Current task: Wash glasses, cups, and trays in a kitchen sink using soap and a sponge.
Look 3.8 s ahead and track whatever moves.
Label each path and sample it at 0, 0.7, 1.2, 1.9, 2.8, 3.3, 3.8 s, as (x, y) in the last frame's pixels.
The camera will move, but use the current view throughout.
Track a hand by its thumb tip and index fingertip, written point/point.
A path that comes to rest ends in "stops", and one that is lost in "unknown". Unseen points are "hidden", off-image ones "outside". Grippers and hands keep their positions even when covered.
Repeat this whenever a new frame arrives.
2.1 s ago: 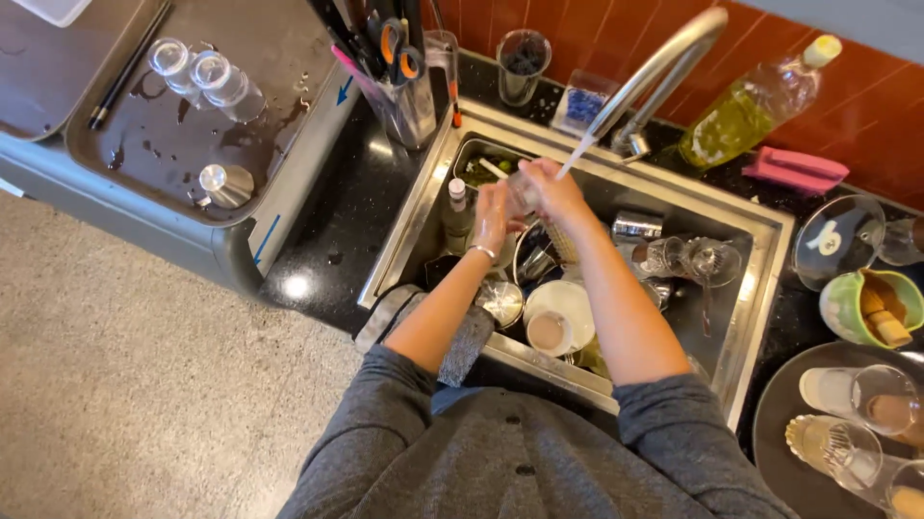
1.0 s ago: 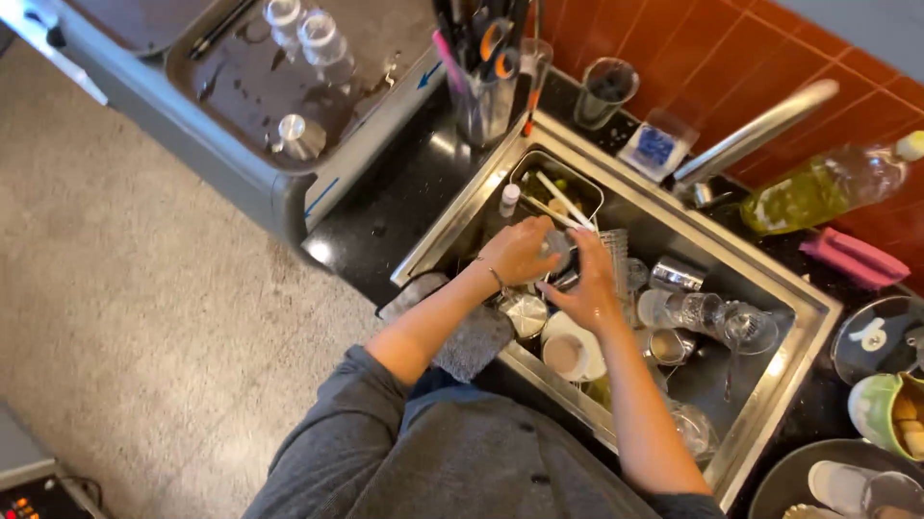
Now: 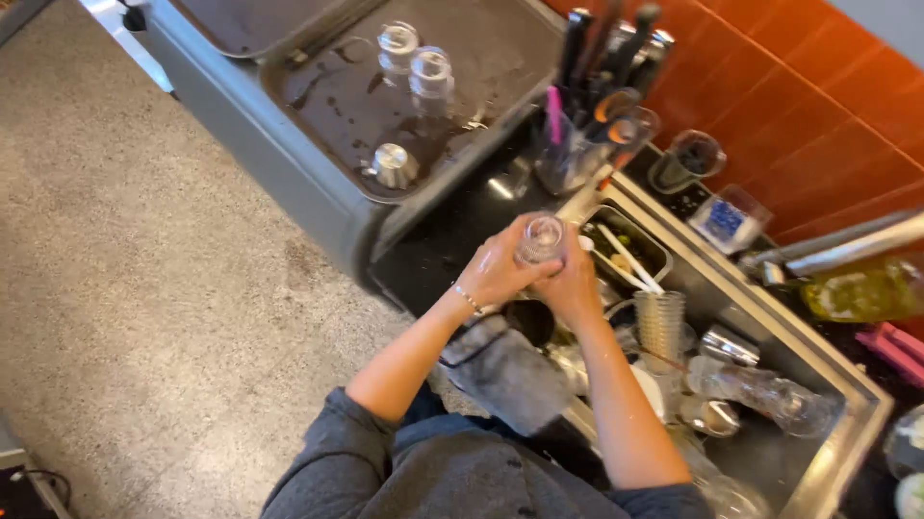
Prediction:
small clear glass: (541, 239) (385, 102) (393, 104) stops
wide faceted glass tumbler: (803, 412) (803, 412) (803, 412) (803, 412) (803, 412) (800, 410) (780, 401)
left hand: (561, 271)/(546, 221) (385, 106)/(370, 89) (393, 123)/(367, 90) (629, 363)/(623, 338) (714, 385)/(714, 366) (758, 416)/(764, 394) (788, 415)/(833, 397)
right hand: (529, 267)/(556, 223) (406, 161)/(407, 144) (548, 238)/(557, 244) (720, 383)/(720, 378) (776, 387)/(809, 377) (797, 432)/(841, 430) (774, 443)/(798, 427)

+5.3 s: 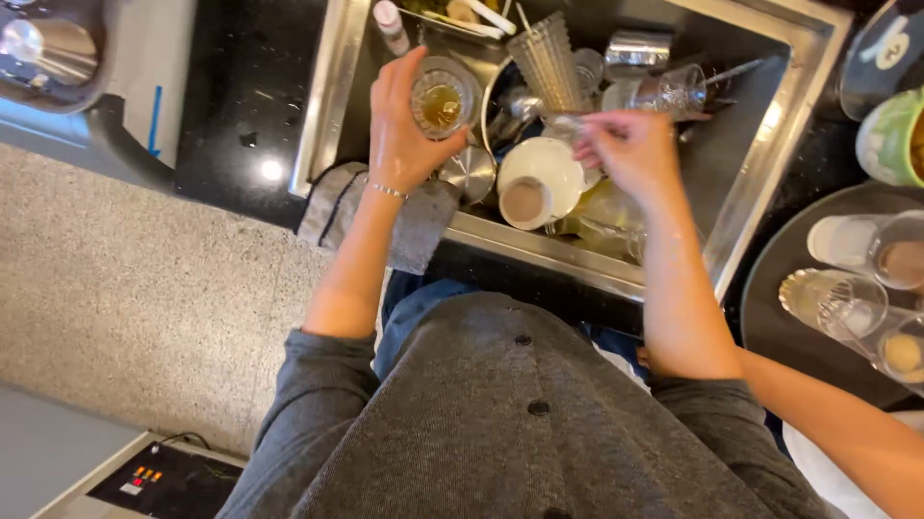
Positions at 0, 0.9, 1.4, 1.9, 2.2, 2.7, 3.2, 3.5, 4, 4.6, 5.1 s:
wide faceted glass tumbler: (440, 99) (371, 124) (411, 93) (423, 85) (441, 110) (455, 128) (447, 109) (454, 112) (452, 85) (467, 116) (461, 115)
blue sponge: outside outside outside outside outside outside (464, 122) (426, 123) (442, 116) (483, 125) (494, 129)
thin metal spoon: (556, 118) (479, 139) hidden hidden hidden hidden hidden hidden hidden hidden hidden
left hand: (461, 132)/(422, 49) (383, 154)/(329, 82) (425, 122)/(366, 40) (412, 80)/(395, 55) (417, 84)/(438, 90) (457, 120)/(452, 102) (448, 121)/(435, 83) (421, 77)/(442, 104) (416, 56)/(442, 77) (436, 99)/(448, 91) (428, 70)/(454, 89)
right hand: (588, 125)/(581, 121) (473, 121)/(470, 117) outside outside outside outside (460, 93)/(451, 100) (411, 180)/(405, 132) (443, 147)/(437, 119) (451, 106)/(452, 119) (453, 120)/(451, 125)

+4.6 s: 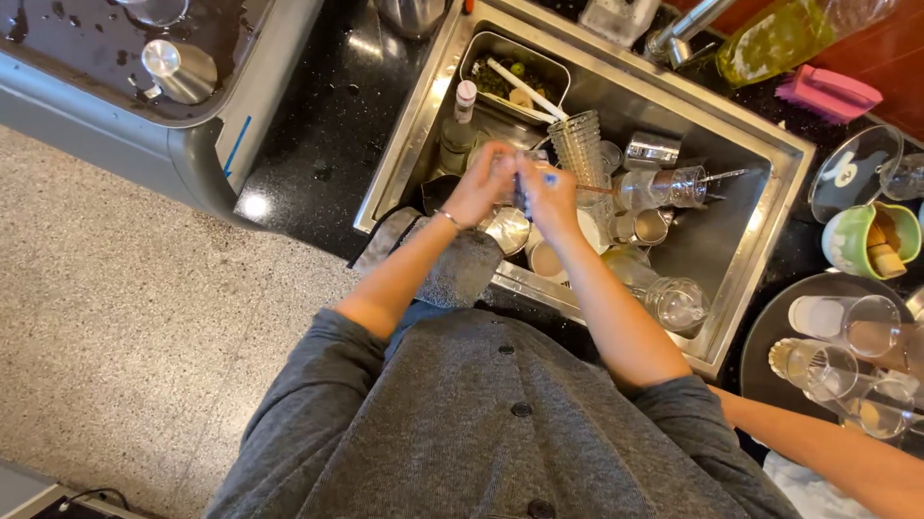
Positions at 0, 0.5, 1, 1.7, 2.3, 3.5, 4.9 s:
wide faceted glass tumbler: (517, 176) (516, 174) (522, 175) (514, 170) (534, 177) (513, 176) (497, 158)
blue sponge: (537, 185) (549, 189) (527, 204) (532, 184) (533, 188) (518, 203) (594, 126)
left hand: (505, 158)/(509, 153) (511, 133)/(519, 152) (490, 163)/(502, 181) (497, 142)/(511, 167) (519, 147)/(520, 151) (498, 143)/(512, 181) (466, 142)/(498, 156)
right hand: (519, 165)/(512, 176) (522, 177)/(515, 181) (502, 190)/(503, 191) (521, 184)/(526, 180) (526, 178)/(521, 181) (489, 214)/(507, 193) (606, 109)/(603, 102)

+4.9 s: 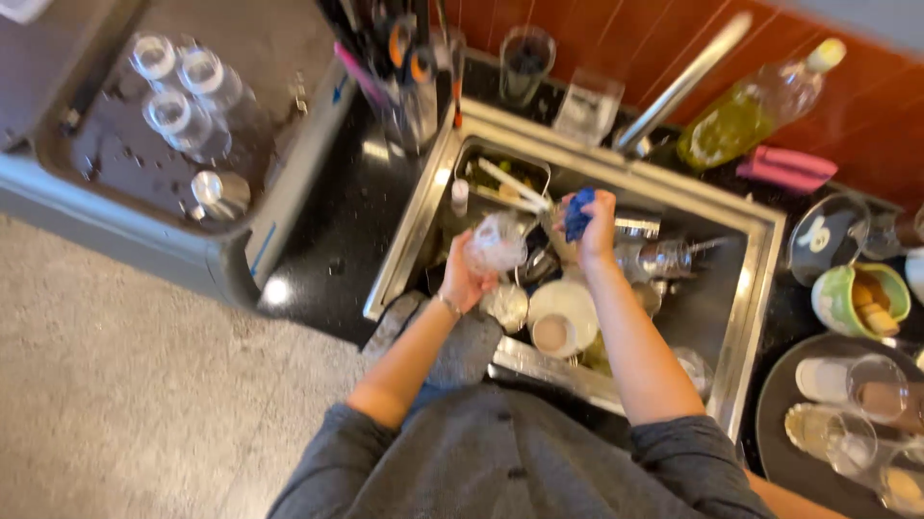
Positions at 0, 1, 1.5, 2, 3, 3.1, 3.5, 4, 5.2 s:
wide faceted glass tumbler: (497, 244) (497, 235) (537, 199) (542, 210) (552, 238) (557, 235) (578, 223) (598, 224) (579, 231)
blue sponge: (579, 215) (586, 117) stops
curved chrome faucet spout: (686, 79) (686, 79) (686, 79) (686, 79) (695, 95) (713, 107) (706, 149) stops
left hand: (468, 232)/(497, 242) (470, 225)/(506, 234) (551, 203)/(528, 186) (542, 184)/(551, 190) (620, 183)/(618, 119) (635, 200)/(637, 138) (563, 200)/(554, 188) (620, 223)/(592, 201) (569, 219)/(560, 209)
right hand: (590, 198)/(587, 192) (603, 162)/(621, 138) (554, 181)/(530, 181) (560, 196)/(559, 182) (540, 230)/(549, 193) (552, 217)/(563, 180) (567, 217)/(579, 191) (622, 227)/(608, 222) (587, 221)/(592, 202)

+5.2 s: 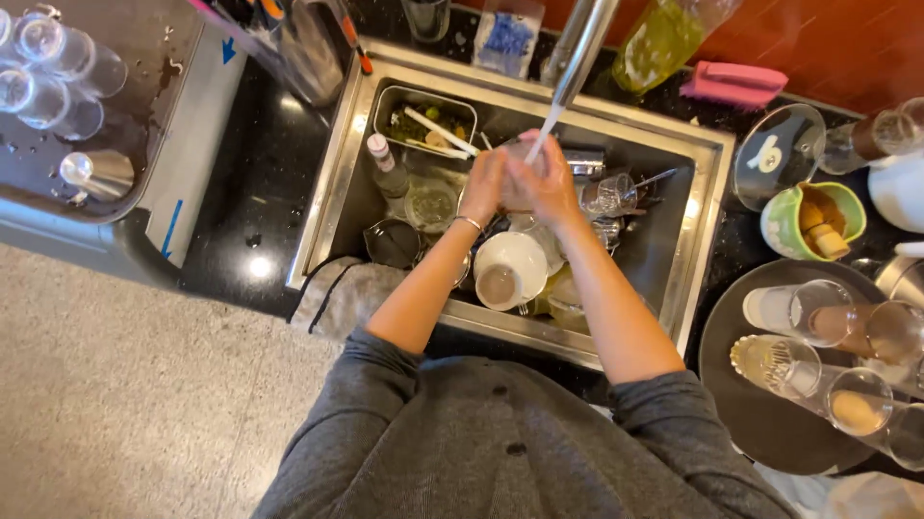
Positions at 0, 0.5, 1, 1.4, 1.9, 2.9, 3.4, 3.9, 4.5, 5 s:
wide faceted glass tumbler: (520, 176) (523, 182) (529, 175) (488, 177) (552, 174) (534, 192) (490, 184) (536, 192) (492, 184) (550, 175)
left hand: (509, 163)/(503, 154) (534, 176)/(512, 147) (519, 150)/(530, 170) (469, 152)/(478, 165) (558, 157)/(549, 145) (534, 161)/(515, 158) (470, 162)/(492, 179) (554, 184)/(535, 151) (470, 161)/(502, 184) (557, 174)/(549, 140)
right hand: (523, 163)/(528, 141) (544, 156)/(501, 170) (522, 179)/(542, 143) (477, 168)/(483, 152) (584, 154)/(563, 140) (548, 181)/(547, 160) (483, 173)/(487, 142) (555, 159)/(531, 159) (484, 173)/(487, 143) (571, 151)/(535, 175)

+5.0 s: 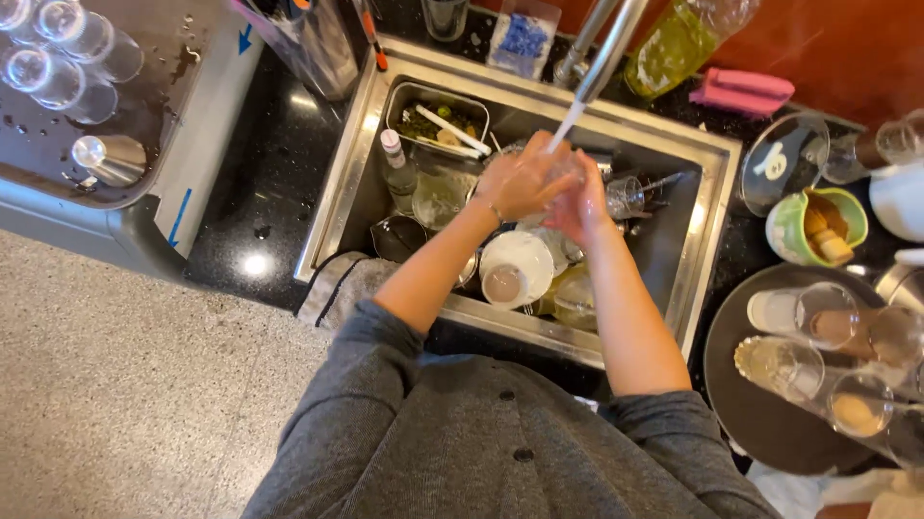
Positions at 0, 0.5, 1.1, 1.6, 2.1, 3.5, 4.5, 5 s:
wide faceted glass tumbler: (560, 180) (510, 157) (521, 171) (503, 179) (460, 186) outside outside hidden
left hand: (568, 179)/(561, 145) (496, 140)/(516, 161) (504, 158)/(506, 159) (510, 194)/(487, 162) (477, 194)/(446, 157) outside (137, 211)/(113, 136) (435, 229)/(430, 198)
right hand: (581, 157)/(545, 180) (518, 136)/(521, 123) (516, 155)/(513, 155) (610, 88)/(582, 92) (546, 160)/(554, 156) (75, 213)/(11, 163) (291, 170)/(303, 151) (525, 196)/(527, 187)

